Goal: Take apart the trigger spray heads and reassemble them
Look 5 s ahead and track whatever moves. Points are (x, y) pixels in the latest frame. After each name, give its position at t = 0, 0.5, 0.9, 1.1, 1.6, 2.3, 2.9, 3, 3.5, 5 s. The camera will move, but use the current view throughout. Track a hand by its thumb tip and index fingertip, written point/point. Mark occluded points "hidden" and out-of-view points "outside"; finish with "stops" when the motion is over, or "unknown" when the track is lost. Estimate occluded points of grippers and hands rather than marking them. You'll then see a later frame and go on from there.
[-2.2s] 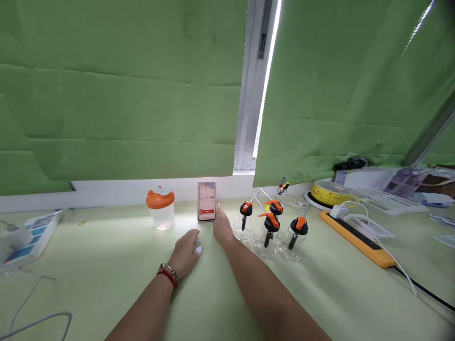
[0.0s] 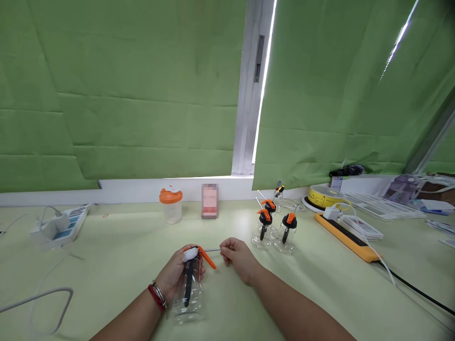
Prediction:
clear plastic bottle: (188, 296) (187, 293) (185, 293) (184, 288) (187, 275) (191, 260) (206, 243) (206, 244) (207, 239) (248, 230)
black spray head with metal spout: (192, 254) (191, 252) (190, 251) (189, 248) (185, 241) (179, 232) (185, 239) (184, 240) (184, 237) (173, 236)
orange trigger lever: (206, 257) (205, 255) (204, 254) (202, 250) (197, 239) (190, 225) (190, 223) (189, 220) (188, 218) (178, 218)
black plastic pump tube: (188, 289) (186, 286) (185, 286) (183, 282) (186, 270) (188, 255) (206, 243) (205, 243) (206, 239) (192, 234)
small brass nozzle tip: (221, 250) (221, 248) (222, 248) (220, 243) (220, 236) (211, 248) stops
right hand: (219, 245)/(222, 248) (221, 243)/(222, 246) (220, 247)/(223, 246) (220, 240)/(221, 243) (219, 238)/(221, 238) (216, 233)/(214, 243) (214, 239)/(214, 230) (210, 261)/(210, 227) (215, 239)/(214, 221) (244, 238)/(253, 222)

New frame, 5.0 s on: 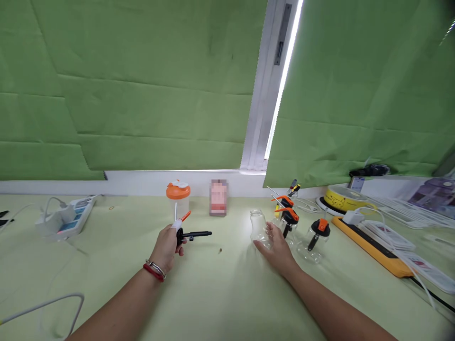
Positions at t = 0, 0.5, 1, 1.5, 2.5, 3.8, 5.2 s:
clear plastic bottle: (260, 232) (265, 238) (269, 235) stops
black spray head with metal spout: (181, 236) (186, 239) (212, 235) (206, 250) (206, 253) (197, 239) (190, 235)
orange trigger lever: (186, 216) (191, 218) (209, 257) (210, 270) (212, 275) (201, 261) (193, 245)
black plastic pump tube: (200, 234) (208, 237) (226, 242) (222, 253) (220, 253) (231, 242) (241, 247)
left hand: (183, 223)/(182, 231) (189, 224)/(189, 234) (210, 241)/(205, 226) (216, 253)/(214, 257) (213, 256)/(212, 262) (205, 244)/(203, 239) (206, 257)/(215, 262)
right hand: (257, 241)/(266, 223) (259, 245)/(275, 220) (229, 242)/(219, 244) (227, 254)/(224, 248) (224, 256)/(220, 252) (230, 245)/(228, 243) (242, 246)/(243, 250)

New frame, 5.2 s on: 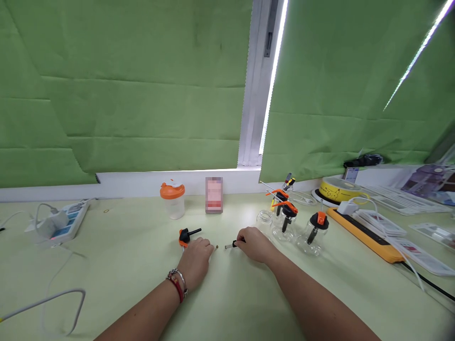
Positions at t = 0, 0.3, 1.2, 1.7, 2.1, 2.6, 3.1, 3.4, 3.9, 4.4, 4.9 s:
black spray head with metal spout: (185, 235) (185, 235) (185, 235) (184, 235) (185, 235) (186, 235) (208, 257) (206, 253) (212, 283) (198, 291) (182, 256)
orange trigger lever: (183, 243) (183, 243) (183, 243) (193, 249) (190, 253) (184, 261) (192, 281) (188, 277) (183, 296) (169, 290) (162, 277)
black plastic pump tube: (236, 243) (237, 243) (233, 253) (231, 248) stops
thin metal piston rod: hidden hidden hidden hidden hidden (198, 235) (206, 250) (213, 262) (217, 265) (216, 259) (204, 258)
left hand: (202, 255)/(211, 259) (218, 258)/(225, 248) (227, 262)/(234, 250) (189, 240)/(182, 233) (185, 241)/(184, 234) (187, 243)/(190, 233) (205, 266)/(207, 256) (205, 264)/(206, 254) (205, 296)/(217, 280) (189, 303)/(202, 285) (178, 265)/(186, 254)
right hand: (238, 242)/(239, 246) (238, 242)/(239, 246) (236, 256)/(235, 257) (233, 252)/(230, 249) (235, 253)/(227, 244) (232, 252)/(227, 246) (218, 261)/(221, 269) (216, 266)/(220, 267) (215, 268)/(220, 273) (220, 250)/(221, 253) (211, 269)/(205, 268)

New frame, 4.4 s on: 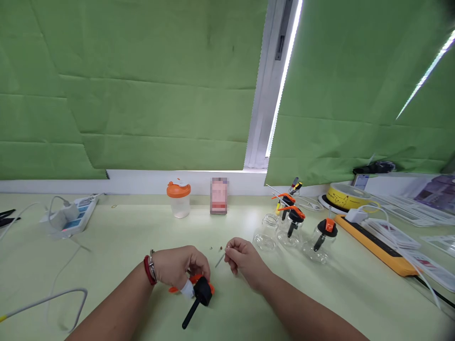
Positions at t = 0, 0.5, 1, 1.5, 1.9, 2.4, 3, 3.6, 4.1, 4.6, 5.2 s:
black spray head with metal spout: (203, 291) (188, 255) (187, 251) (215, 227) (216, 229) (188, 232) (165, 239) (159, 239) stops
clear plastic bottle: (289, 234) (289, 234) (289, 234) (289, 234) (289, 234) (289, 234) (289, 234) (270, 268) (196, 303) (190, 299) (182, 293)
black spray head with orange trigger: (296, 215) (296, 215) (296, 215) (296, 215) (296, 215) (296, 215) (296, 212) (286, 225) (209, 251) (198, 248) (193, 246)
orange trigger lever: (176, 288) (168, 274) (167, 273) (182, 263) (187, 265) (188, 256) stops
thin metal piston rod: (220, 260) (208, 259) (201, 257) stops
left hand: (193, 302)/(206, 285) (183, 264)/(190, 253) (183, 262)/(189, 251) (187, 244)/(185, 243) (192, 241)/(191, 244) (196, 239)/(197, 229) (171, 242)/(167, 239) (207, 248)/(208, 225) (220, 265)/(222, 246) (210, 245)/(212, 241) (205, 242)/(206, 240)
right hand: (225, 252)/(226, 254) (215, 270)/(209, 268) (207, 264)/(203, 265) (223, 234)/(223, 245) (226, 233)/(224, 242) (232, 228)/(231, 221) (290, 214)/(293, 210) (270, 225)/(275, 207) (228, 241)/(226, 240) (231, 237)/(233, 242) (226, 242)/(228, 243)

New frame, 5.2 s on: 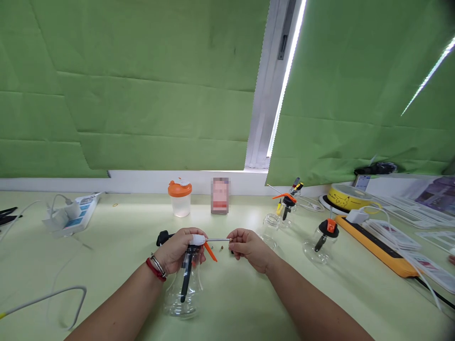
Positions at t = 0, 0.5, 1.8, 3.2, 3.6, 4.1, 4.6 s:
clear plastic bottle: (184, 292) (183, 293) (201, 266) (214, 247) (215, 243) (213, 239) (264, 257)
black spray head with orange trigger: (195, 245) (195, 246) (183, 230) (187, 236) (187, 235) (186, 234) (182, 230)
small brass nozzle tip: (230, 240) (228, 244) hidden hidden hidden hidden (222, 254)
left hand: (206, 242)/(207, 240) (206, 241)/(206, 241) (191, 220)/(193, 220) (195, 218)/(193, 229) (194, 218)/(193, 228) (190, 218)/(188, 230) (185, 216)/(184, 226)
right hand: (227, 242)/(229, 243) (227, 237)/(228, 244) (219, 247)/(216, 259) (219, 262)/(215, 234) (221, 252)/(225, 220) (233, 247)/(214, 246) (265, 270)/(269, 246)

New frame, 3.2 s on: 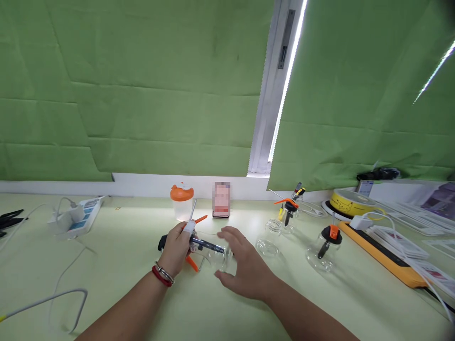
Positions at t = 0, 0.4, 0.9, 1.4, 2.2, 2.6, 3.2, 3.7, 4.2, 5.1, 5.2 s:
clear plastic bottle: (215, 251) (217, 247) (215, 243) (266, 262) (276, 248) stops
black spray head with orange trigger: (189, 240) (189, 238) (188, 237) (185, 234) (185, 234) (184, 233) (185, 234) (197, 242) (213, 245) (206, 268) (205, 268)
left hand: (197, 222)/(195, 233) (196, 222)/(195, 232) (192, 221)/(190, 234) (187, 219)/(186, 230) (186, 219)/(186, 229) (185, 221)/(185, 228) (187, 221)/(186, 229) (202, 226)/(200, 237) (217, 254)/(214, 244) (214, 273)/(207, 278) (214, 272)/(206, 277)
right hand: (221, 267)/(217, 238) (223, 256)/(227, 224) (235, 252)/(216, 250) (267, 276)/(271, 251) (267, 273)/(271, 246) (205, 308)/(201, 267) (207, 286)/(203, 263) (224, 258)/(222, 240) (240, 255)/(237, 271) (227, 271)/(221, 262) (226, 271)/(219, 263)

